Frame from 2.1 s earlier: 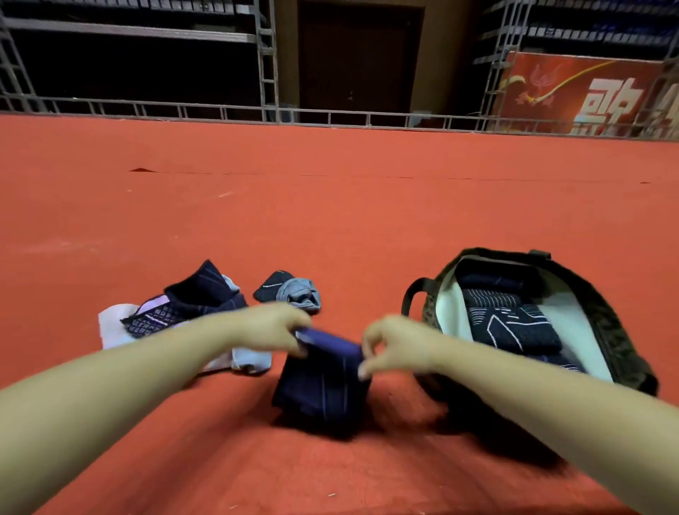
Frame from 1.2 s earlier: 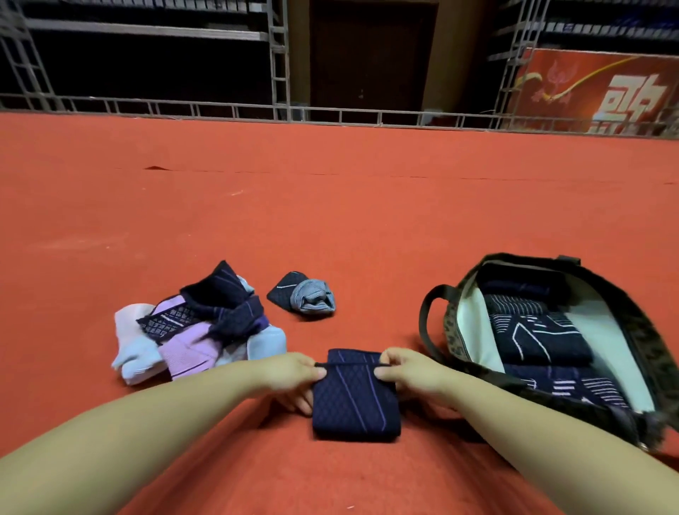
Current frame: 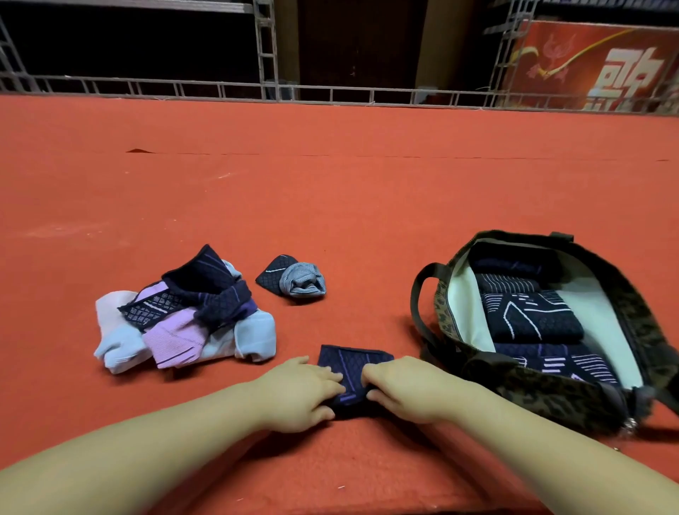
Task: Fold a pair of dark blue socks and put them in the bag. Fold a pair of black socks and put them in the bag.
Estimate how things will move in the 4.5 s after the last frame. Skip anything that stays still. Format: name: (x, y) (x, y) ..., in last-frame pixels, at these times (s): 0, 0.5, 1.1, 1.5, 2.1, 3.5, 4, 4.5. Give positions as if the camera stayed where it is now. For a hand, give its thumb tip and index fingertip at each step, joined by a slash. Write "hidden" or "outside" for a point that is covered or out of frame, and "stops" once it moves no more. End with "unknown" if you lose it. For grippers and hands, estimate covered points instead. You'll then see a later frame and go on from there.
dark blue sock with purple pattern: (353, 377) (358, 397) (392, 351) (550, 327) (567, 366) hidden hidden hidden
black sock with white pattern: (292, 277) (292, 277) (292, 277) (292, 277) (292, 277) (290, 275) (329, 295) (328, 294)
left hand: (334, 409)/(343, 387) (345, 375)/(333, 373) (380, 334)/(371, 320) (531, 302)/(500, 309) (581, 373)/(565, 344) (296, 290)/(302, 287) (311, 287)/(312, 298) (328, 312)/(323, 309)
right hand: (364, 389)/(367, 383) (371, 379)/(376, 372) (403, 357)/(413, 351) (567, 308)/(577, 305) (557, 356)/(586, 323) (306, 258)/(313, 255) (350, 290)/(328, 300) (367, 282)/(343, 300)

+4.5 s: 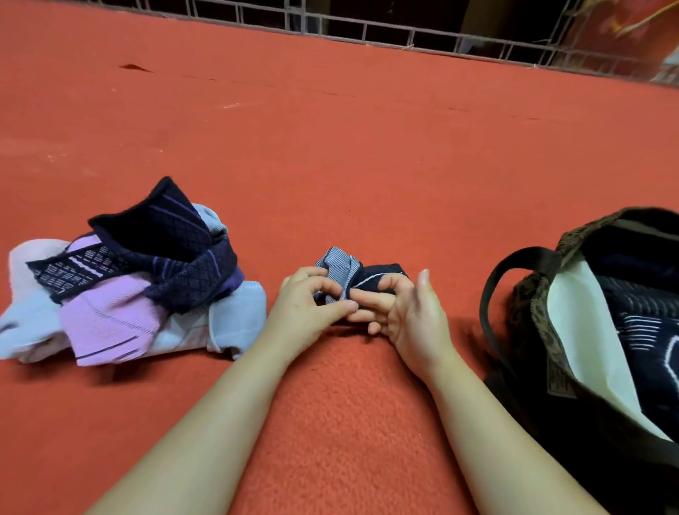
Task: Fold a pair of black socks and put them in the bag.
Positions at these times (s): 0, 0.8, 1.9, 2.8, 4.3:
black sock with white pattern: (359, 279) (358, 278) (343, 328) (325, 310) (369, 329)
left hand: (351, 302)/(346, 297) (298, 261)/(304, 263) (334, 273)/(344, 296) (256, 235)/(286, 242) (339, 295)/(311, 258)
right hand: (419, 267)/(376, 289) (399, 273)/(394, 293) (352, 301)/(354, 310) (355, 311)/(341, 303) (402, 270)/(380, 283)

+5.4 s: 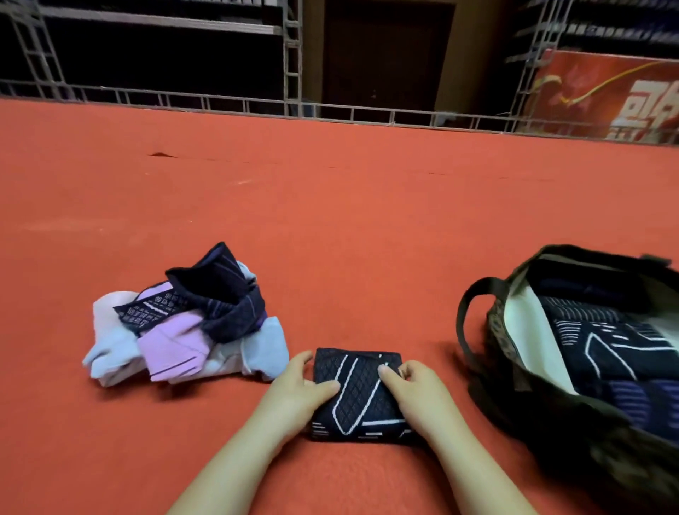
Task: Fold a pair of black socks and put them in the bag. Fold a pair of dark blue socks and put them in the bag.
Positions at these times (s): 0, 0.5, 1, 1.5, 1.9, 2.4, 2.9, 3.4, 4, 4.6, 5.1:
black sock with white pattern: (358, 395) (364, 388) (363, 387) (375, 408) (368, 407) (380, 414) (632, 332) (602, 314) (602, 314) (585, 310) (585, 310)
left hand: (336, 384)/(324, 352) (351, 397)/(357, 365) (349, 401)/(353, 383) (352, 399)/(340, 399) (347, 389)/(329, 401) (368, 396)/(354, 390) (567, 315)/(581, 293) (570, 296)/(569, 287) (581, 300)/(570, 290) (314, 353)/(309, 369) (265, 319)/(254, 325)
right hand: (381, 364)/(401, 384) (385, 352)/(399, 354) (377, 418)/(375, 387) (405, 392)/(414, 402) (393, 380)/(408, 386) (403, 383)/(417, 400) outside (637, 304)/(630, 312) (630, 310)/(627, 310) (345, 342)/(352, 341) (321, 351)/(322, 342)

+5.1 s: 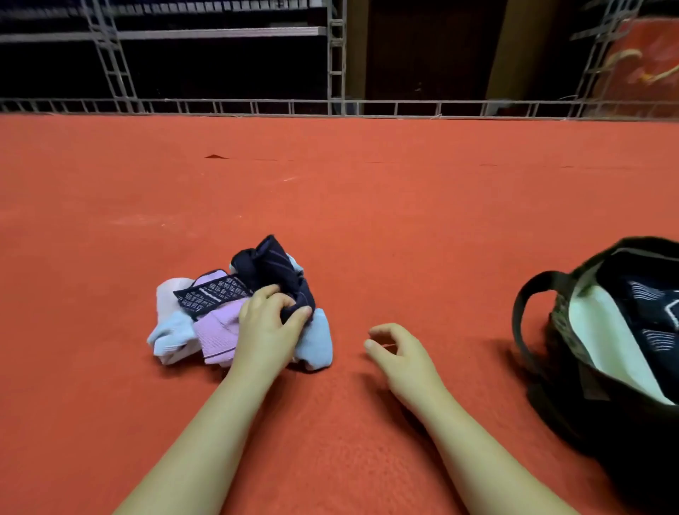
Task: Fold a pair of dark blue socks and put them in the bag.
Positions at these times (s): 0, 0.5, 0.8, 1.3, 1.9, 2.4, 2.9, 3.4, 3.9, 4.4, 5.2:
dark blue sock with purple pattern: (273, 274) (418, 361) (410, 384) (421, 337) (403, 334) (382, 355) (396, 350) (418, 419) (416, 428) (393, 251) (398, 401)
left hand: (309, 307)/(299, 312) (406, 331)/(409, 338) (396, 329)/(402, 335) (414, 334)/(412, 341) (353, 295)/(365, 296) (353, 290)/(362, 300) (334, 281)/(340, 292) (365, 332)/(359, 335) (378, 334)/(369, 328) (406, 194)/(403, 192) (374, 382)/(377, 383)
right hand: (365, 341)/(365, 332) (448, 313)/(439, 290) (416, 333)/(428, 364) (448, 309)/(448, 335) (457, 306)/(468, 332) (409, 364)/(400, 334) (447, 323)/(469, 336) (429, 378)/(440, 395) (383, 325)/(399, 338) (426, 176)/(424, 176) (438, 393)/(428, 395)

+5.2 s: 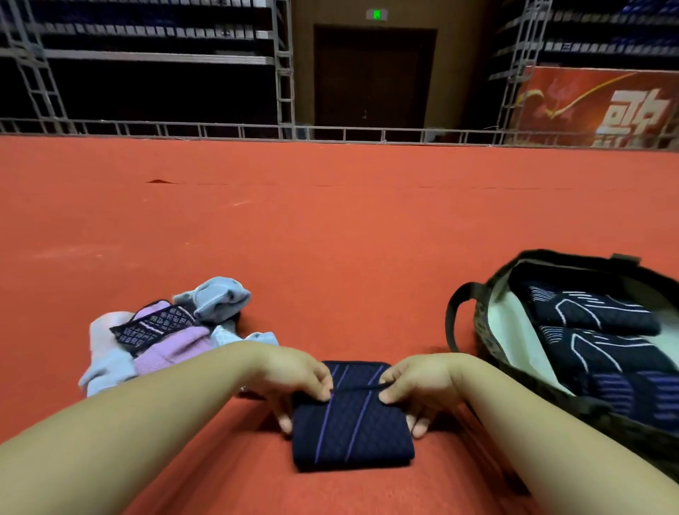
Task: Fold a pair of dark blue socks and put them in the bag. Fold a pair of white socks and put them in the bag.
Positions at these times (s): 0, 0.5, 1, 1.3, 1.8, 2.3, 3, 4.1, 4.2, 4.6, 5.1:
dark blue sock with purple pattern: (351, 416) (356, 401) (358, 401) (357, 410) (375, 433) (383, 444) (636, 303) (624, 343) stops
white sock with grey pattern: (242, 339) (242, 339) (242, 339) (242, 339) (242, 339) (242, 339) (242, 339) (242, 339) (242, 339) (257, 368) (363, 440)
left hand: (323, 399)/(325, 400) (340, 373)/(345, 352) (342, 409)/(352, 391) (344, 439)/(348, 406) (344, 409)/(338, 417) (360, 431)/(356, 427) (569, 274)/(562, 294) (283, 353)/(271, 365) (250, 360)/(232, 373) (272, 351)/(260, 358) (370, 395)/(359, 394)
right hand: (382, 403)/(374, 406) (381, 376)/(388, 376) (376, 445)/(382, 421) (381, 417)/(382, 418) (399, 394)/(408, 385) (403, 445)/(427, 445) outside (376, 349)/(382, 348) (352, 365)/(359, 365) (335, 371)/(338, 373) (400, 345)/(368, 384)

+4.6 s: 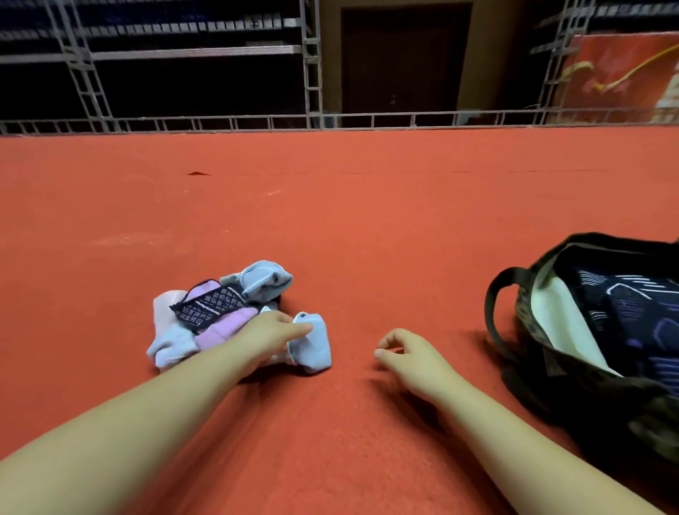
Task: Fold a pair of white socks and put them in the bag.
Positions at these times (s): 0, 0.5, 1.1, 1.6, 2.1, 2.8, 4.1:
white sock with grey pattern: (304, 342) (418, 402) (412, 385) (419, 397) (406, 367) (433, 414) (396, 222)
left hand: (314, 330)/(303, 336) (415, 369)/(402, 368) (332, 303)/(340, 317) (386, 355)/(376, 347) (318, 288)/(318, 313) (342, 324)/(340, 300) (365, 176)/(361, 167)
right hand: (374, 350)/(377, 352) (443, 323)/(409, 361) (436, 375)/(458, 391) (417, 388)/(408, 397) (449, 361)/(481, 378) (455, 368)/(492, 383) (414, 171)/(414, 175)

